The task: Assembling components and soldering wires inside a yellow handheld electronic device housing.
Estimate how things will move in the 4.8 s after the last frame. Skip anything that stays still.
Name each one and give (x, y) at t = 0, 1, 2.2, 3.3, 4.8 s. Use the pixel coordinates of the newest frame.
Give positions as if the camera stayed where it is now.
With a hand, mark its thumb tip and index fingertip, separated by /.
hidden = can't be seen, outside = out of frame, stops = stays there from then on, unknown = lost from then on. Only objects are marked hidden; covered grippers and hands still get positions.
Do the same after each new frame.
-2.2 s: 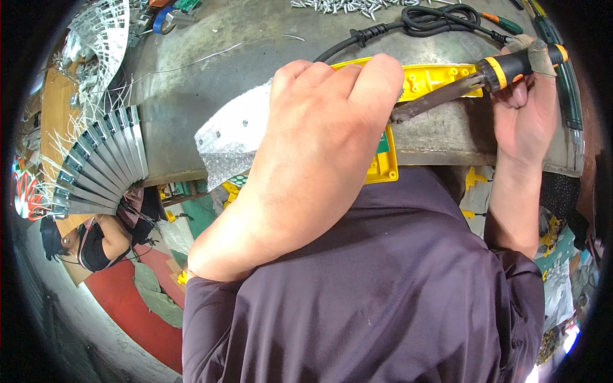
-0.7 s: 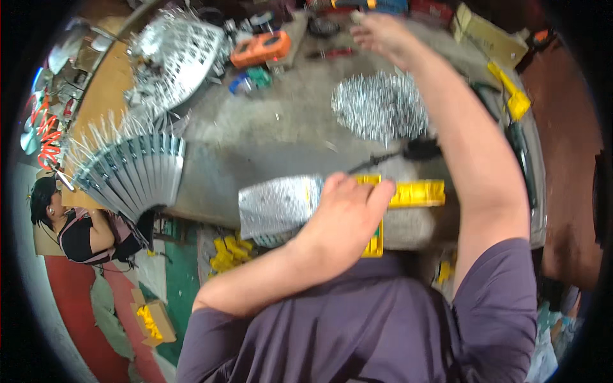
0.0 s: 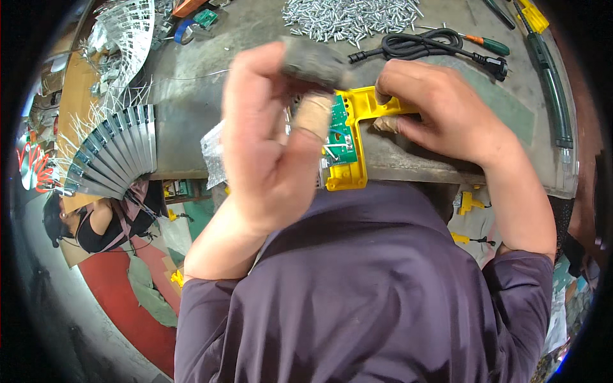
yellow handheld device with bubble-wrapped plate: (343, 129) (351, 132) (350, 155) (324, 122) (317, 121)
dark green electric screwdriver: (553, 86) (553, 86) (553, 86) (553, 86) (545, 76)
left hand: (325, 97)/(310, 50) (330, 67)/(348, 53) (377, 80)/(385, 68) (332, 159)/(344, 74) (226, 53)/(220, 34)
right hand: (398, 120)/(386, 91) (392, 105)/(381, 86) (389, 103)/(384, 85) (384, 111)/(384, 90) (553, 111)/(569, 102)

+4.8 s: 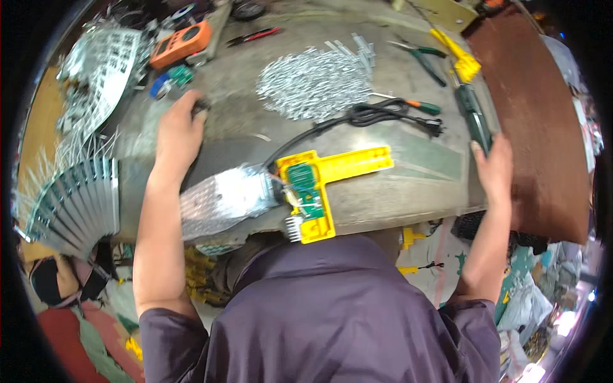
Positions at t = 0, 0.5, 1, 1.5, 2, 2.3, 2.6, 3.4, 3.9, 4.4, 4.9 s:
yellow handheld device with bubble-wrapped plate: (302, 187) (302, 187) (302, 187) (302, 187) (315, 198) (318, 201) stops
dark green electric screwdriver: (475, 117) (512, 147) (453, 202) (442, 182) (407, 192) (338, 218) (325, 224) (351, 221) (337, 238) (331, 249) (340, 246)
small screw: hidden (312, 176) (328, 201) (320, 193) (322, 197) (292, 204) hidden hidden hidden hidden hidden
left hand: (200, 116)/(198, 95) (306, 174)/(283, 145) (316, 199)/(305, 168) (320, 210)/(294, 158) (308, 233)/(318, 170) (313, 232)/(324, 158) (314, 230)/(325, 156) (317, 232)/(329, 152) (311, 228)/(327, 152) (317, 225)/(327, 154) (317, 223)/(328, 153)
right hand: (483, 144)/(497, 132) (521, 148)/(514, 99) (552, 246)/(544, 175) (546, 182)/(528, 126) (506, 195)/(489, 154) (430, 250)/(417, 167) (409, 269)/(396, 183) (421, 267)/(415, 197) (372, 281)/(388, 231) (335, 273)/(373, 253) (348, 255)/(374, 253)

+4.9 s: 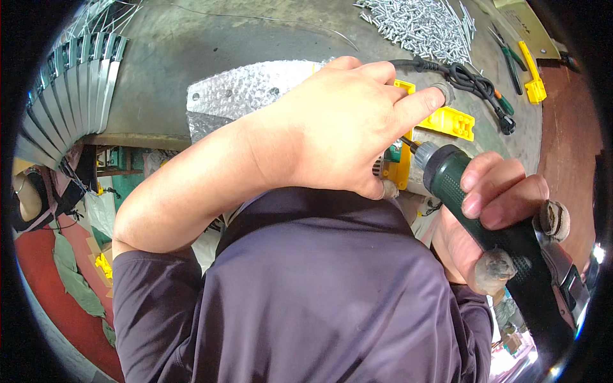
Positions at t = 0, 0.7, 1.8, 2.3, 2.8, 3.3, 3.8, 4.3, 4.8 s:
yellow handheld device with bubble-wrapped plate: (397, 148) (399, 152) (390, 105) (375, 117) (381, 124) (386, 121) (392, 132) (406, 148) (403, 152)
dark green electric screwdriver: (488, 220) (509, 161) (536, 151) (534, 176) (534, 176) (534, 176) (532, 159) (540, 167) (561, 222)
left hand: (378, 168)/(429, 95) (383, 170)/(425, 97) (303, 103)/(318, 63) (302, 91)/(311, 57) (304, 96)/(320, 63) (301, 109)/(319, 51) (326, 143)/(327, 82) (395, 189)/(440, 121) (390, 189)/(436, 115)
right hand: (499, 235)/(492, 235) (521, 167)/(495, 146) (528, 166)/(539, 164) (505, 150)/(519, 140) (498, 153)/(511, 144) (497, 150)/(510, 142) (525, 170)/(540, 166) (539, 168)/(544, 161) (589, 251)/(597, 186)

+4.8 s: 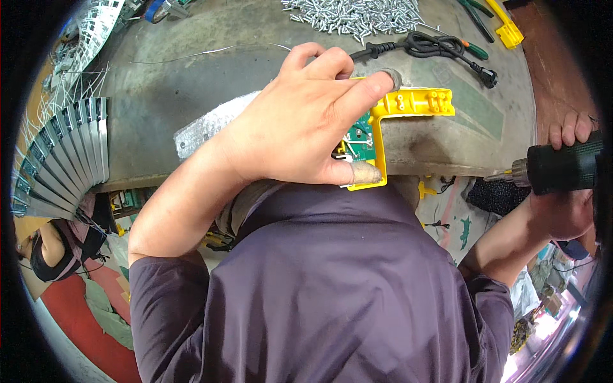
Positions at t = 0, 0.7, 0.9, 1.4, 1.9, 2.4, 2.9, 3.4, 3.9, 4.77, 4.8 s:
yellow handheld device with bubble-wrapped plate: (360, 136) (358, 128) (368, 127) (378, 126) (378, 130) (379, 131) (381, 135) (382, 139) (339, 110) (330, 103) (329, 103)
dark green electric screwdriver: (565, 168) (536, 174) (494, 176) (412, 173) (391, 167) (426, 149) (387, 134) (422, 126) (525, 86) (523, 111) (523, 111)
left hand: (360, 175)/(383, 89) (360, 171)/(378, 72) (355, 161)/(390, 72) (364, 161)/(393, 83) (366, 157)/(390, 83) (366, 159)/(389, 82) (369, 160)/(393, 81) (367, 161)/(392, 88) (262, 144)/(261, 96) (254, 104)/(264, 78) (255, 106)/(264, 78)

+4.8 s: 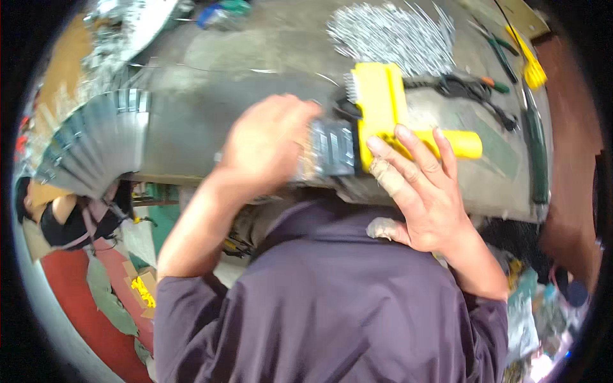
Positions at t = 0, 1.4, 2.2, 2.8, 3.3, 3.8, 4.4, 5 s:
yellow handheld device with bubble-wrapped plate: (366, 142) (375, 152) stops
sheet of panel stickers: (139, 29) outside outside outside (179, 52) stops
gray control panel sticker: hidden hidden (421, 26) (531, 184) (438, 142) (392, 153) stops
left hand: (300, 134)/(311, 110) (199, 29)/outside (239, 143)/outside unknown
right hand: (370, 226)/(372, 165) (489, 60)/(490, 3) unknown

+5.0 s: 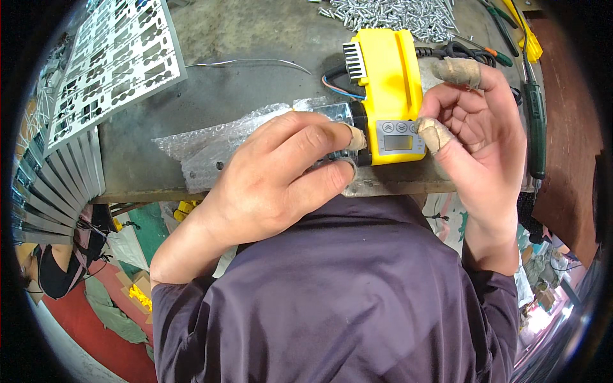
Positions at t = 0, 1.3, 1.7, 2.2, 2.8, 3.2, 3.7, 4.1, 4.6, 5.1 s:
yellow handheld device with bubble-wrapped plate: (374, 129) (383, 106) (380, 105) (390, 124) (317, 88) (288, 63) (286, 64) (260, 66) (265, 66) (229, 56)
black power cord with plug: (462, 52) (462, 52) (462, 52) (465, 62) hidden outside hidden hidden outside outside
gray control panel sticker: (399, 137) (400, 131) (391, 131) (403, 131) (332, 93) (300, 59) (301, 59) (272, 59) (276, 61) (238, 54)
left hand: (322, 184)/(335, 169) (326, 173)/(341, 169) (321, 175)/(339, 166) (316, 174)/(333, 144) (248, 157)/(217, 111) (244, 137)/(212, 83) (248, 140)/(221, 91) (238, 133)/(206, 89) (259, 83)/(224, 14) (246, 94)/(166, 30)
right hand: (425, 133)/(435, 65) (432, 168)/(431, 134) (422, 171)/(418, 124) (509, 113)/(517, 94) unknown

